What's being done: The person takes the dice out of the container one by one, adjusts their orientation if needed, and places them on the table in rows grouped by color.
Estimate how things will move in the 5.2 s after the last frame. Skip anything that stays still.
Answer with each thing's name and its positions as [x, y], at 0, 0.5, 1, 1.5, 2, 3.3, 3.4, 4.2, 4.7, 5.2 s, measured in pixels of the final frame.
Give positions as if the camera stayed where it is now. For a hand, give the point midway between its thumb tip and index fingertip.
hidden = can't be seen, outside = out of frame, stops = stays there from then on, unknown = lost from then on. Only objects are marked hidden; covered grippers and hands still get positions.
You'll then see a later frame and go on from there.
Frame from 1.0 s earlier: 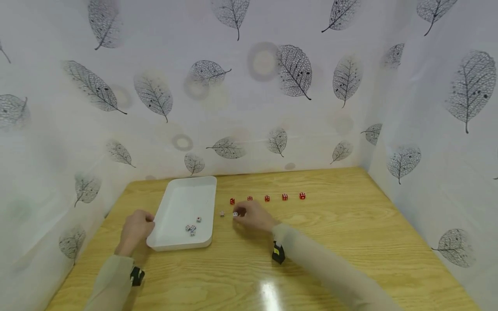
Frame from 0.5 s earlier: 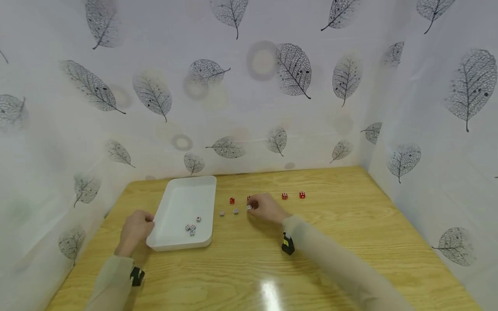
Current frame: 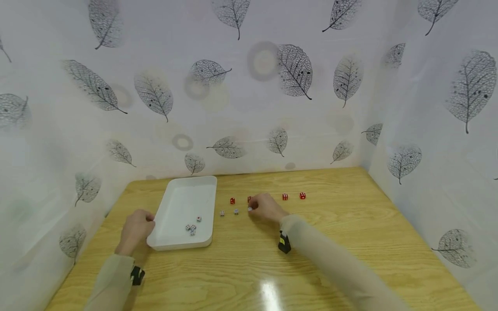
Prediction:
right hand: [249, 212] [248, 212] [248, 212] [248, 213] [248, 212] [221, 219] [218, 220] [196, 215] [195, 218] [195, 221]

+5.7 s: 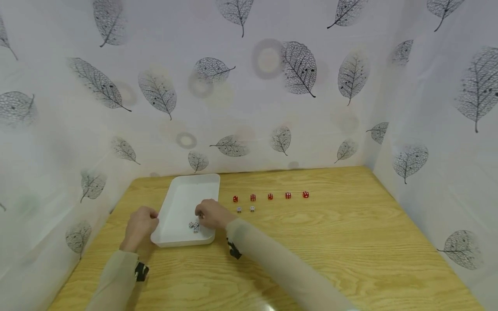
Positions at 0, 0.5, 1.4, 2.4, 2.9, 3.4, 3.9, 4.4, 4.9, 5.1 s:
small white die: [201, 216] [207, 214] [234, 222] [267, 209] [266, 207] [265, 207] [265, 207] [267, 207] hidden hidden
right hand: [197, 219] [203, 217] [231, 225] [264, 213] [263, 209] [262, 208] [263, 209] [266, 210] [265, 216] [256, 221]

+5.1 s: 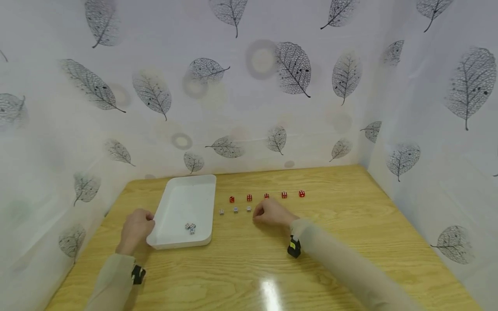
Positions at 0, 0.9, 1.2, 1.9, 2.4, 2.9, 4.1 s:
small white die: [193, 226] [193, 226] [193, 226] [193, 226] [193, 225] [194, 222] [233, 221]
right hand: [253, 221] [203, 215] [198, 214] [193, 224] [192, 229] [192, 226] [232, 222]

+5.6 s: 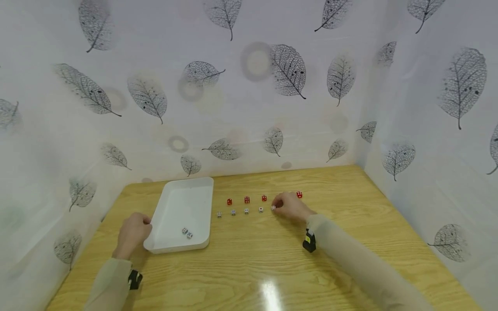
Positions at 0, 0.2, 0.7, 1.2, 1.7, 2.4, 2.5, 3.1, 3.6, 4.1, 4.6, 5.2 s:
right hand: [272, 210] [272, 209] [272, 209] [272, 209] [276, 210] [267, 222] [262, 224] [229, 226] [204, 224] [193, 224] [188, 232] [186, 240]

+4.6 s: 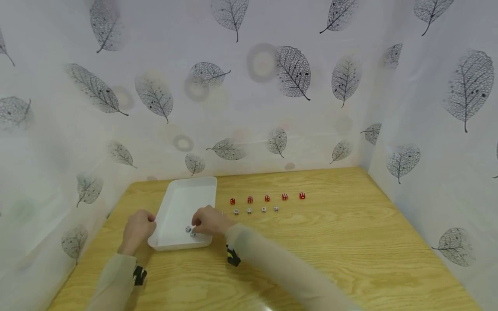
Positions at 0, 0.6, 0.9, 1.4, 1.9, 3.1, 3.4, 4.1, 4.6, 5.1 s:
small white die: [193, 233] hidden hidden hidden [196, 223] [230, 219] [241, 217] [266, 211] [279, 208] [287, 207]
right hand: [192, 230] [190, 238] [192, 237] [191, 232] [193, 225] [228, 222] [239, 220] [264, 213] [278, 211] [285, 210]

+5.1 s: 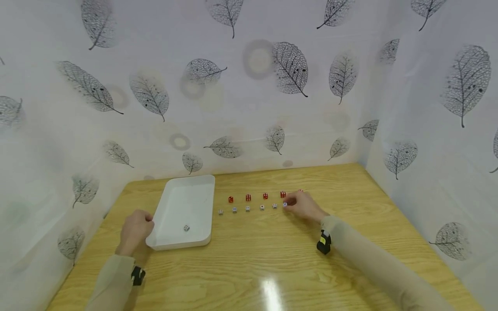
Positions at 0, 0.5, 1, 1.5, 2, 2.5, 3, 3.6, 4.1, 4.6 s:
right hand: [283, 207] [286, 207] [287, 207] [287, 206] [287, 202] [277, 208] [255, 216] [230, 220] [207, 220] [193, 218]

